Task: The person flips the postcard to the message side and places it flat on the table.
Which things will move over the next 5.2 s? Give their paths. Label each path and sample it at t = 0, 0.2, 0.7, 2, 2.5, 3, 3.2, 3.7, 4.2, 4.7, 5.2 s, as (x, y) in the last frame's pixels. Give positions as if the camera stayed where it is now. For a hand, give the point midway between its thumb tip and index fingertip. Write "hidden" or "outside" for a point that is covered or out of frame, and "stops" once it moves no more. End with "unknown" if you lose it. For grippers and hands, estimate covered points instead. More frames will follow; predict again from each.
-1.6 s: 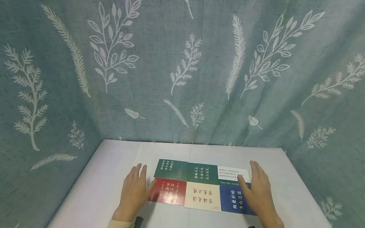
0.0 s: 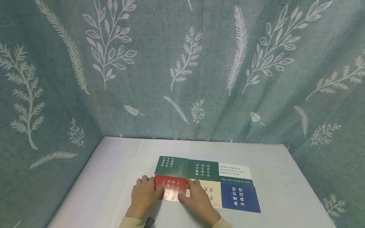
red postcard with white back: (171, 188) (170, 188) (168, 188) (170, 188) (174, 188) (174, 187) (174, 187) (177, 189) (177, 189) (175, 182) (169, 185)
right hand: (177, 186) (177, 186) (179, 184) (183, 183) (186, 186) (187, 187) (187, 186) (192, 186) (189, 186) (186, 184) (179, 188)

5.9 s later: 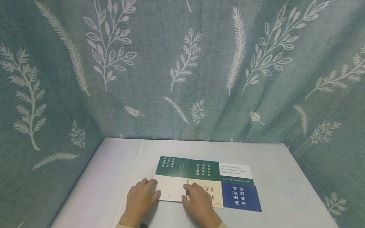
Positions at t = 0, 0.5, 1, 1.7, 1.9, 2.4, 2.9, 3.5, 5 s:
left hand: (153, 185) (153, 186) (153, 186) (158, 183) (163, 182) (181, 182) (189, 184) (189, 186) (189, 180)
right hand: (179, 191) (179, 192) (179, 192) (190, 187) (200, 185) (216, 187) (214, 189) (213, 190) (218, 188)

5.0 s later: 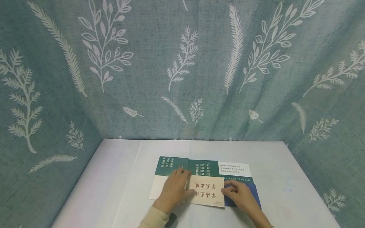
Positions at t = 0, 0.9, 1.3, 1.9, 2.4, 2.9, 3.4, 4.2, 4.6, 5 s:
cream postcard with calligraphy: (206, 191) (208, 188) (206, 189) (206, 189) (205, 188) (205, 186) (207, 186) (206, 182) (205, 185) (204, 189)
left hand: (188, 180) (179, 174) (182, 179) (184, 183) (184, 183) (185, 184) (184, 184) (184, 179) (184, 182) (184, 186)

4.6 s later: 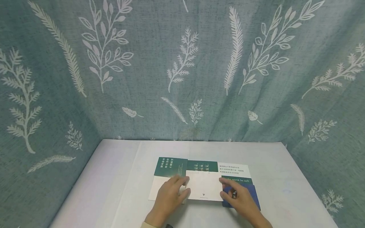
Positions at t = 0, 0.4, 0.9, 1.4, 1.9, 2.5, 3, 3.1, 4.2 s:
cream postcard with calligraphy: (204, 186) (203, 190) (203, 192) stops
left hand: (184, 182) (184, 187) (184, 191) (185, 192) (185, 191) (184, 193) (185, 192) (186, 191) (217, 190)
right hand: (214, 186) (213, 190) (212, 192) (213, 194) (213, 194) (212, 196) (222, 190) (225, 189) (252, 197)

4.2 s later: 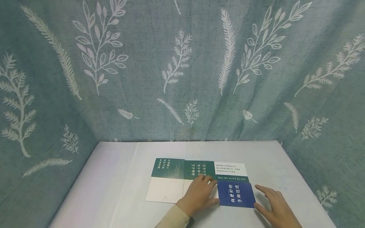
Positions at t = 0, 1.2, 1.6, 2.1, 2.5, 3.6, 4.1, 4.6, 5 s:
blue postcard with white back: (236, 194) (236, 194) (237, 194) (238, 195) (239, 196) (241, 195) (236, 184) (217, 177) (204, 183)
left hand: (213, 189) (218, 190) (218, 190) (218, 188) (219, 186) (218, 189) (213, 177) (194, 171) (182, 178)
right hand: (248, 195) (240, 193) (241, 188) (243, 190) (244, 192) (246, 190) (245, 184) (228, 178) (215, 181)

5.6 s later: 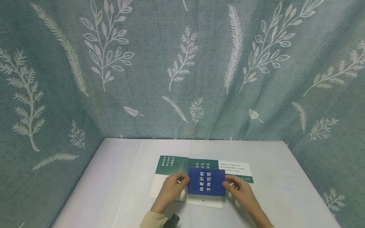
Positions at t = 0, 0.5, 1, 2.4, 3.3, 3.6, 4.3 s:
blue postcard with white back: (206, 182) (207, 180) (212, 180) (240, 194) stops
left hand: (185, 178) (186, 176) (189, 178) (221, 191) (221, 193) (219, 190) (194, 176)
right hand: (217, 179) (219, 178) (224, 178) (253, 192) (250, 196) (250, 192) (239, 180)

